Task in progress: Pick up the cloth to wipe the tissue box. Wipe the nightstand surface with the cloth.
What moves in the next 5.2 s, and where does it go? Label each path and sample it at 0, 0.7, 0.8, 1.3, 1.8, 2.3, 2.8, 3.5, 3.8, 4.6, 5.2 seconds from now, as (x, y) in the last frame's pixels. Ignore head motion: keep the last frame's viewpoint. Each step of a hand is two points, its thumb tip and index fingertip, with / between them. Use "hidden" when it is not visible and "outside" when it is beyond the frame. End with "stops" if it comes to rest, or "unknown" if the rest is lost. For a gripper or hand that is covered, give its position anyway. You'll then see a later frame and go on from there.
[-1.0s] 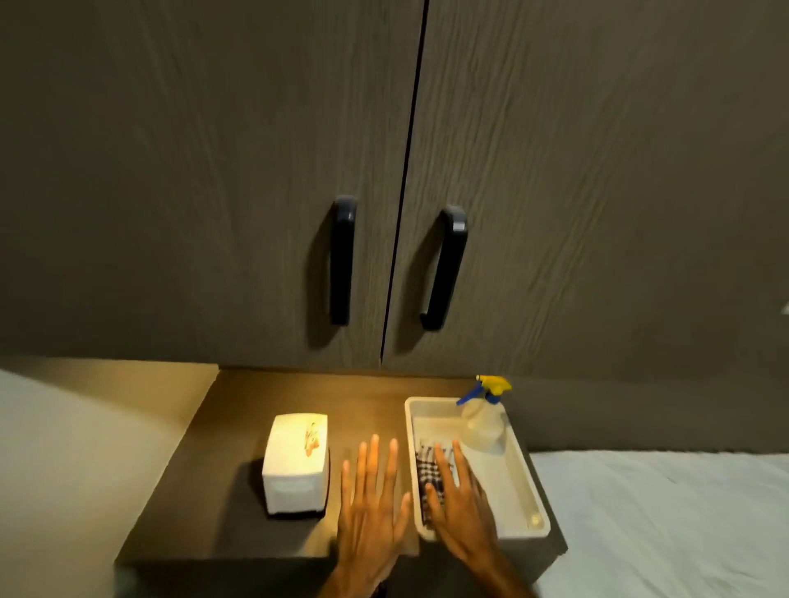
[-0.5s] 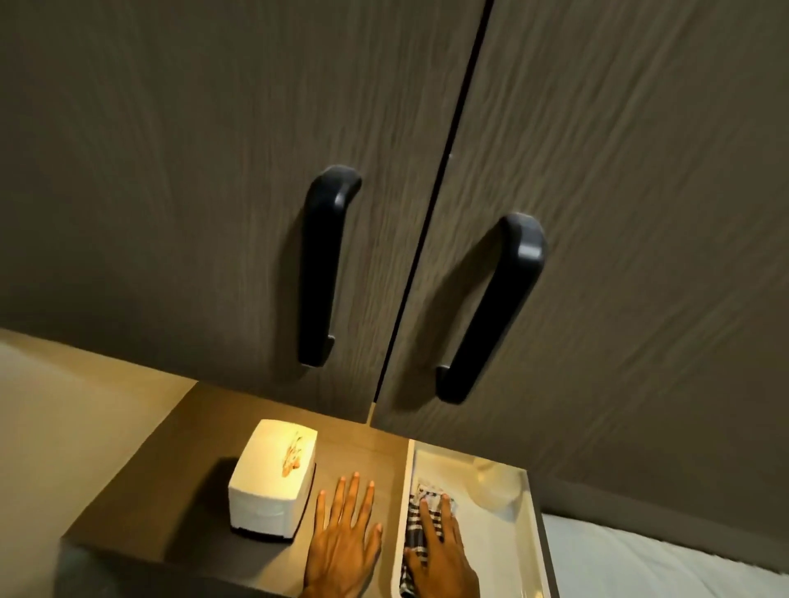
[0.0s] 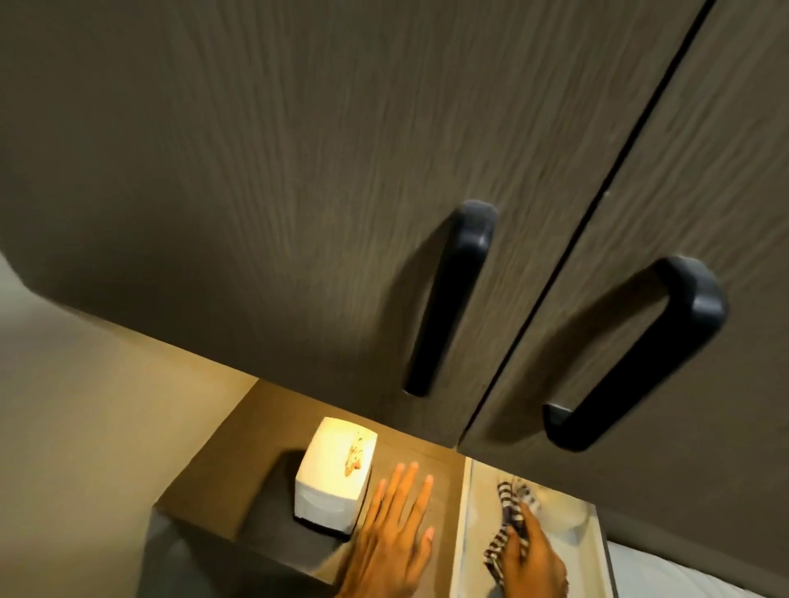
black and white checkered cloth: (509, 526) (336, 415) (340, 413) (344, 414) (344, 417) (345, 415) (347, 413) (358, 427) (353, 418) (353, 426) (359, 418)
left hand: (428, 514)/(423, 469) (334, 438)/(337, 410) (333, 435)/(335, 408) (330, 433)/(335, 405) (329, 434)/(333, 405) (332, 434)/(335, 406) (334, 435)/(334, 406) (335, 437)/(336, 405) stops
right hand: (509, 526)/(518, 505) (328, 440)/(346, 407) (333, 435)/(358, 405) (327, 447)/(355, 409) (327, 449)/(355, 409) (330, 443)/(357, 405) (334, 433)/(359, 399) (348, 451)/(376, 419) (346, 428)/(366, 401) (330, 455)/(361, 422) (359, 429)/(373, 403)

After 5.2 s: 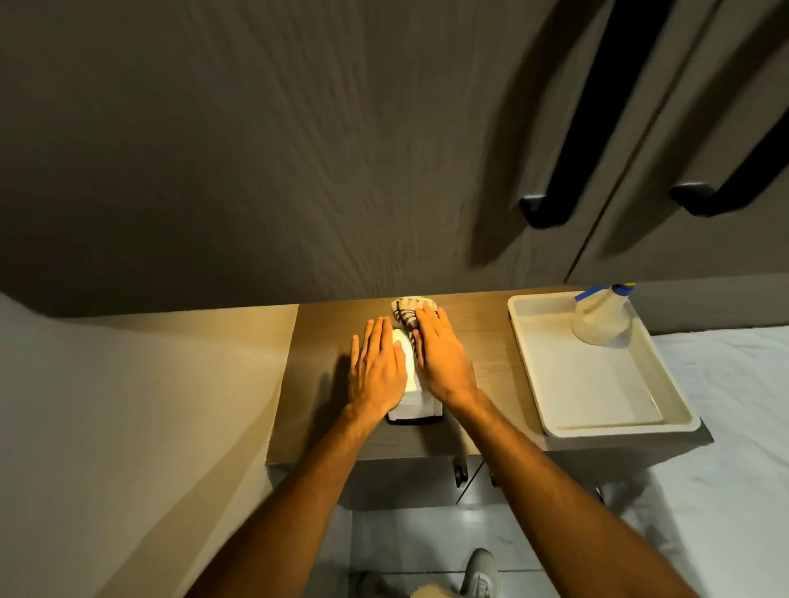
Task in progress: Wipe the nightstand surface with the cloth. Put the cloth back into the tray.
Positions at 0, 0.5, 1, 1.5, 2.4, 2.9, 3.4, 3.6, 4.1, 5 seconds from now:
black and white checkered cloth: (411, 319) (469, 366) (441, 344) (440, 335) (442, 335) (442, 331) (440, 332) (449, 357) (594, 327) (553, 371)
left hand: (396, 346)/(385, 321) (428, 335)/(422, 315) stops
right hand: (414, 329)/(415, 303) (482, 373)/(471, 370) (449, 358)/(443, 350) (448, 345)/(442, 340) (451, 344)/(441, 339) (447, 340)/(442, 333) (448, 341)/(439, 337) (455, 369)/(448, 360) (608, 330)/(593, 323) (550, 397)/(547, 388)

